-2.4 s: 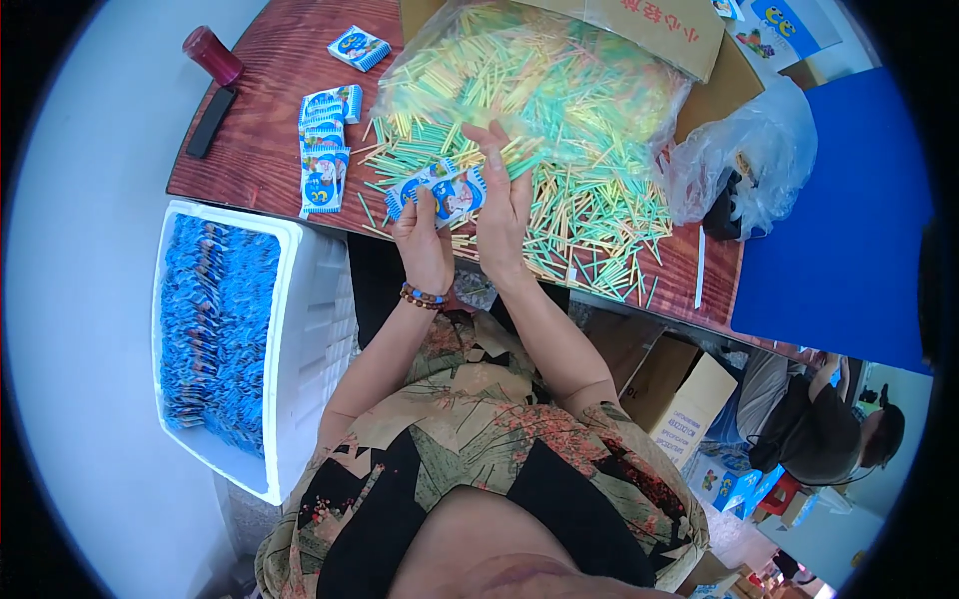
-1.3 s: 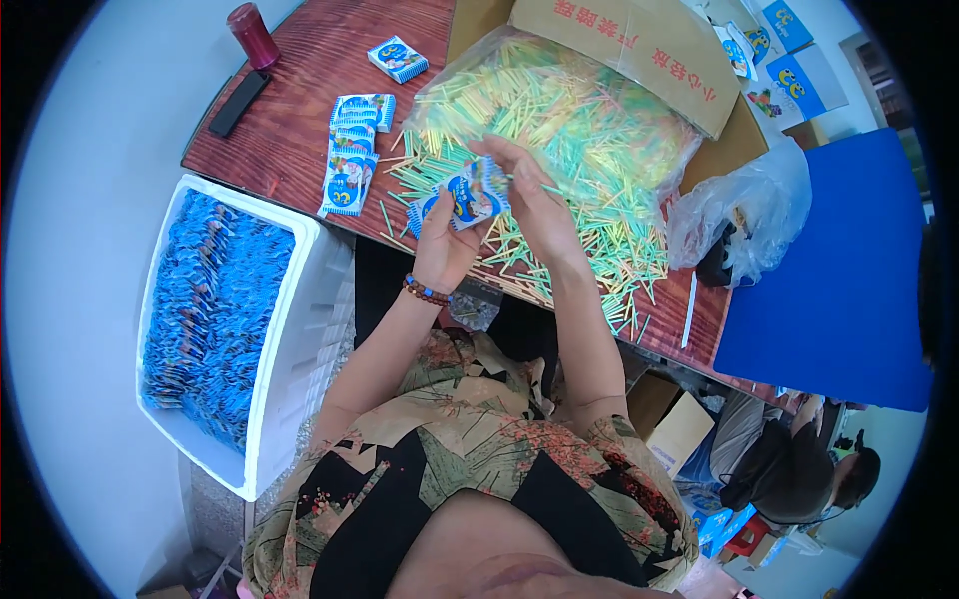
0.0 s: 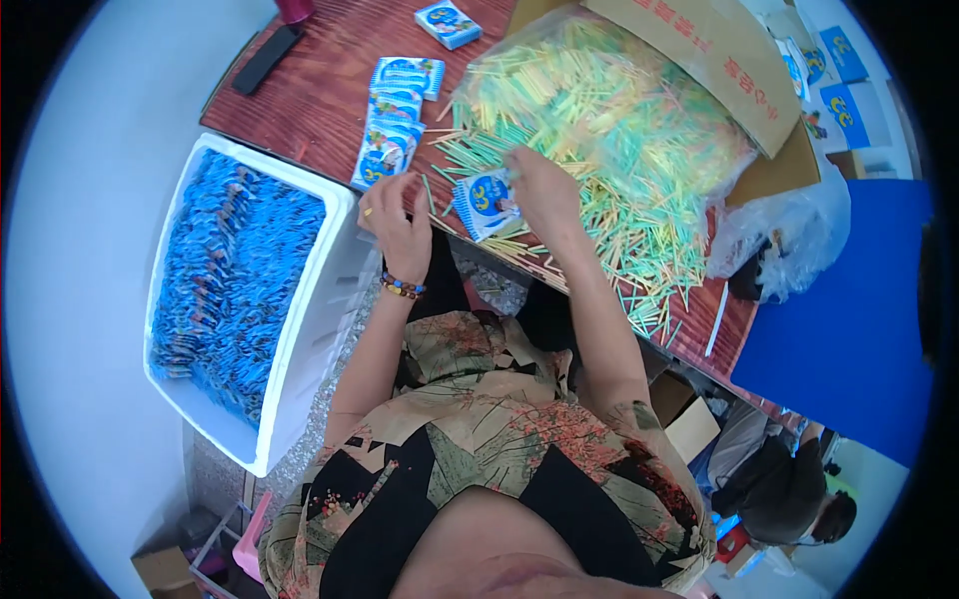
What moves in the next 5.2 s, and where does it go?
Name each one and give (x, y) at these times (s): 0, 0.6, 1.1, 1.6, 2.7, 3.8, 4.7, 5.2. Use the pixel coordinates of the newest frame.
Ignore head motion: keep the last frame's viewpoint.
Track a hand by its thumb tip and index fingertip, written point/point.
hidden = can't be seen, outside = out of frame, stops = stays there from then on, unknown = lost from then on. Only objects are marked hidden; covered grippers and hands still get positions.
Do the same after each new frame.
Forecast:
blue and white candy packet: (489, 202) (500, 199) (499, 212) (499, 217) (503, 228) (517, 224) (539, 215) (541, 204)
bunch of colored candy sticks: hidden hidden hidden hidden hidden (619, 210) (639, 216) (612, 202)
left hand: (434, 193)/(413, 172) (474, 182)/(468, 178) (484, 204)/(488, 194) (477, 201)/(487, 203) (481, 208)/(494, 208) (487, 203)/(495, 221) (510, 193)/(523, 203) (508, 187)/(522, 191)
right hand: (526, 172)/(513, 156) (548, 194)/(553, 176) (522, 218)/(519, 210) (554, 228)/(551, 220) (610, 262)/(600, 239) (610, 207)/(603, 201) (636, 203)/(625, 199) (604, 195)/(593, 173)

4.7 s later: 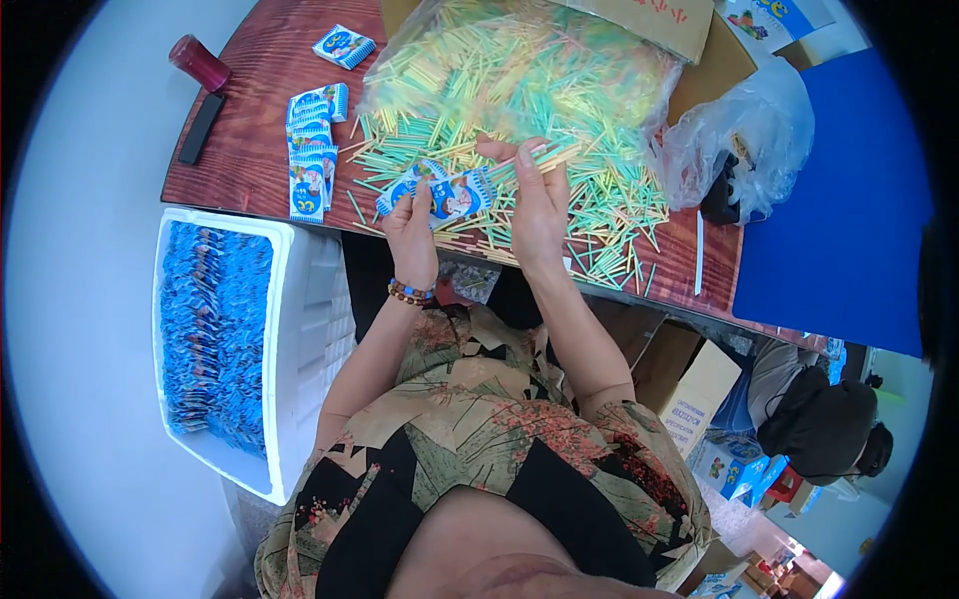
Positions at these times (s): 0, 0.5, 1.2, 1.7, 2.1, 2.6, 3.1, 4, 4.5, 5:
blue and white candy packet: (456, 196) (449, 184) (421, 161) (368, 162) (308, 190) (309, 173) stops
blue and white candy packet: hidden hidden hidden (402, 205) (402, 205) (402, 205) (402, 205) (402, 205) (416, 195) (430, 224)
bunch of colored candy sticks: (536, 162) (502, 158) hidden hidden hidden hidden hidden hidden hidden hidden
left hand: (422, 184)/(438, 190) (415, 179)/(430, 179) (410, 164)/(424, 143) (363, 166)/(371, 149) (315, 214)/(291, 206) (336, 194)/(296, 174) (335, 164)/(287, 155) (393, 195)/(379, 193) (396, 185)/(392, 184) (407, 215)/(412, 207)
right hand: (528, 150)/(516, 151) (488, 154)/(477, 137) (446, 132)/(433, 109) (387, 155)/(396, 110) (327, 167)/(333, 161) (314, 163)/(317, 145) (369, 147)/(367, 133) (446, 196)/(463, 171) (436, 193)/(435, 188) (452, 221)/(455, 224)

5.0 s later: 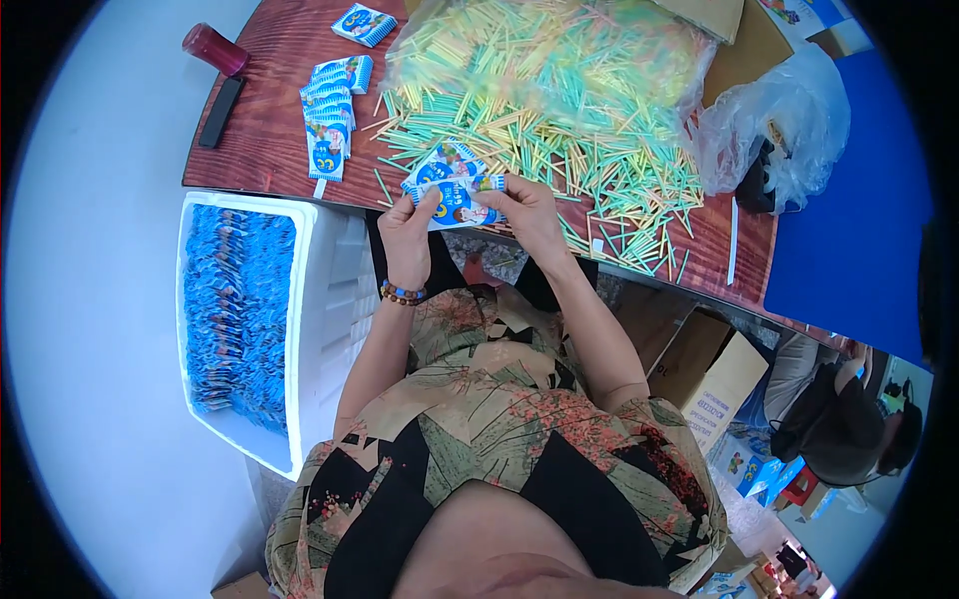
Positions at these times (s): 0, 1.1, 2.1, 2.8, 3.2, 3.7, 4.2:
left hand: (434, 194)/(438, 185) (434, 191)/(451, 190) (413, 191)/(429, 188) stops
right hand: (480, 199)/(484, 202) (489, 236)/(481, 216) (552, 165)/(575, 160) (538, 165)/(548, 156) (544, 158)/(547, 154) (547, 134)/(542, 126) (544, 121)/(532, 111)

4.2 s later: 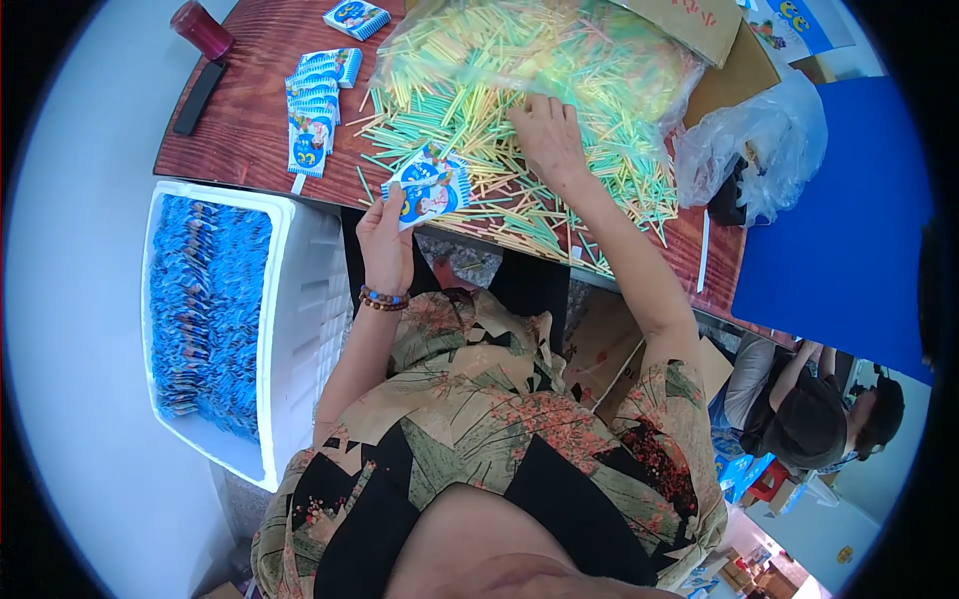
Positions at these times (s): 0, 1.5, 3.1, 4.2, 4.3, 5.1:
blue and white candy packet: (430, 198) (459, 176) (435, 122) (385, 124) (378, 127) (306, 150)
left hand: (392, 189)/(406, 188) (412, 167)/(431, 165) (403, 133)/(423, 109) (375, 132)/(380, 115) (369, 136)/(376, 121) (324, 170)/(298, 160)
right hand: (529, 128)/(518, 117) (564, 132)/(534, 129) (459, 90)/(442, 55) (436, 99)/(425, 76) (424, 105)/(420, 96) (373, 114)/(374, 107)

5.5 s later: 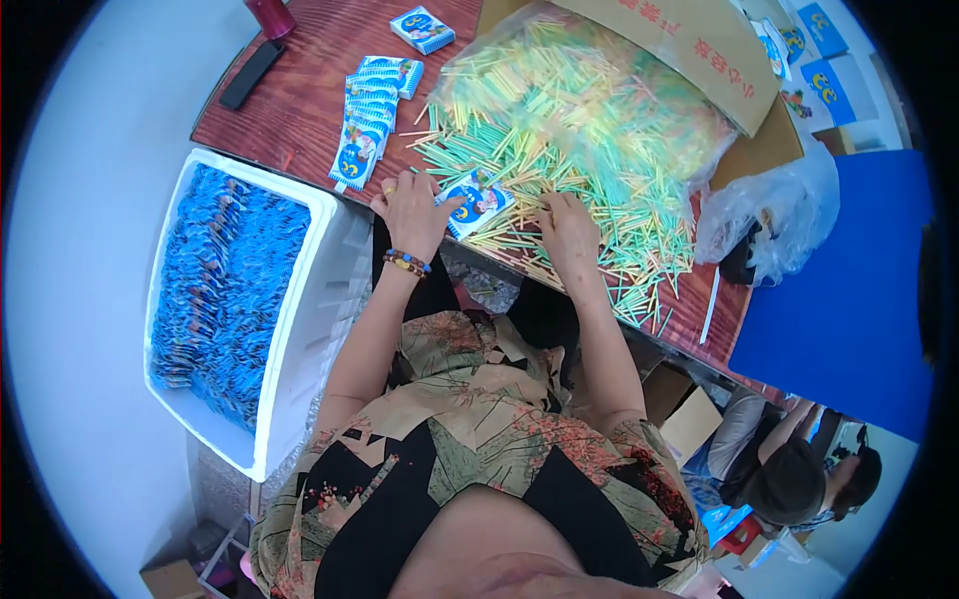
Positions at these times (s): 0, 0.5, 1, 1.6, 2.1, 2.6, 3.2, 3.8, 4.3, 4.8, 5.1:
blue and white candy packet: (474, 204) (458, 178) (470, 192) (479, 204) (477, 206) (455, 200) (450, 198) (454, 200) (471, 203) (541, 150) (542, 146)
bunch of colored candy sticks: hidden hidden hidden hidden hidden hidden hidden (535, 126) (574, 128) (517, 196) (518, 196)
left hand: (457, 200)/(431, 191) (432, 174)/(418, 175) (452, 190)/(454, 181) (444, 192)/(453, 191) (438, 194)/(452, 207) (413, 192)/(432, 206) (410, 193)/(430, 203) (416, 193)/(433, 204) (431, 193)/(444, 204) (494, 136)/(510, 143) (504, 136)/(515, 148)
right hand: (542, 210)/(546, 202) (515, 192)/(516, 182) (486, 195)/(481, 187) (499, 195)/(499, 205) (489, 225)/(483, 211) (540, 144)/(521, 125) (527, 145)/(513, 139) (540, 141)/(540, 125) (572, 137)/(570, 140) (518, 211)/(521, 228) (513, 212)/(510, 220)

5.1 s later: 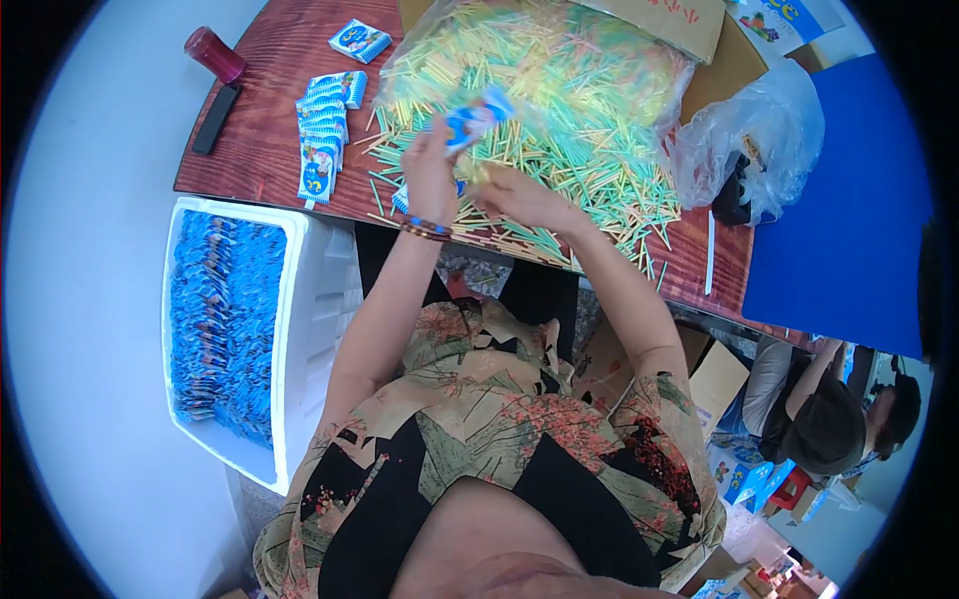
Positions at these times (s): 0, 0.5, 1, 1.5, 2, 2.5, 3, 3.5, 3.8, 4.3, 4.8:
blue and white candy packet: (474, 120) (455, 155) (465, 174) (468, 176) (461, 169) (449, 157) (385, 162) (348, 181) (368, 188) (372, 190) (364, 189)
bunch of colored candy sticks: (475, 175) (549, 152) (538, 142) (523, 141) hidden hidden hidden hidden hidden hidden hidden
left hand: (444, 120)/(459, 129) (417, 162)/(438, 167) (428, 170)/(449, 168) (431, 170)/(452, 165) (426, 166)/(448, 158) (418, 164)/(437, 146) (377, 174)/(374, 164) (331, 192)/(337, 181) (339, 189)/(349, 182) (344, 190)/(360, 181) (344, 192)/(360, 181)
right hand: (471, 192)/(474, 200) (524, 150)/(510, 149) (542, 128)/(525, 127) (512, 130)/(495, 126) (490, 140)/(466, 114) (468, 158)/(473, 135) (401, 155)/(400, 154) (457, 155)/(461, 152) (451, 171)/(458, 167) (407, 138)/(406, 125) (375, 169)/(372, 160)

